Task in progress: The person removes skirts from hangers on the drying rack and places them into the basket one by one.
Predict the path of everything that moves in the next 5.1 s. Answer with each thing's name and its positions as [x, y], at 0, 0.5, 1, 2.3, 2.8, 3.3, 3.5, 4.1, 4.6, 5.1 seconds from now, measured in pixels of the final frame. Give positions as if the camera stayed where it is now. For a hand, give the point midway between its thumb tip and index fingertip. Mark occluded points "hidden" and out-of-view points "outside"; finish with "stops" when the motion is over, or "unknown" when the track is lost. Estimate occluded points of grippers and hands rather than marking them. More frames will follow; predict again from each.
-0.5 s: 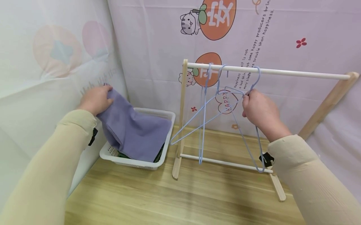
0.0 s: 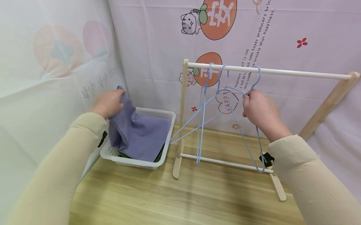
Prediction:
purple skirt: [136, 131] [141, 133] [148, 136] stops
light blue wire hanger: [248, 119] [248, 119] [248, 119] [248, 119] [248, 119] [248, 119] [248, 119] [248, 119] [247, 119] [240, 119]
left hand: [127, 97] [142, 104] [154, 112] [165, 124] [165, 126] [167, 127] [167, 127] [165, 128] [160, 126] [160, 129]
right hand: [250, 99] [249, 98] [249, 99] [249, 98] [249, 98] [249, 98] [249, 98] [249, 98] [248, 98] [241, 98]

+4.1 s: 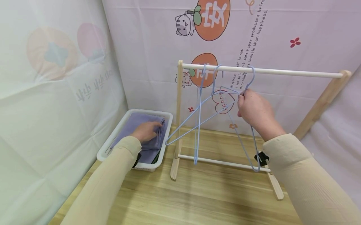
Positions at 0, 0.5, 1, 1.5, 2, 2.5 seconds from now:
light blue wire hanger: [243, 119] [242, 119] [235, 119] [233, 119] [225, 112] [225, 112]
left hand: [162, 130] [156, 128] [157, 131] [157, 132] stops
right hand: [243, 98] [243, 98] [236, 98] [235, 95] [246, 93] [185, 121]

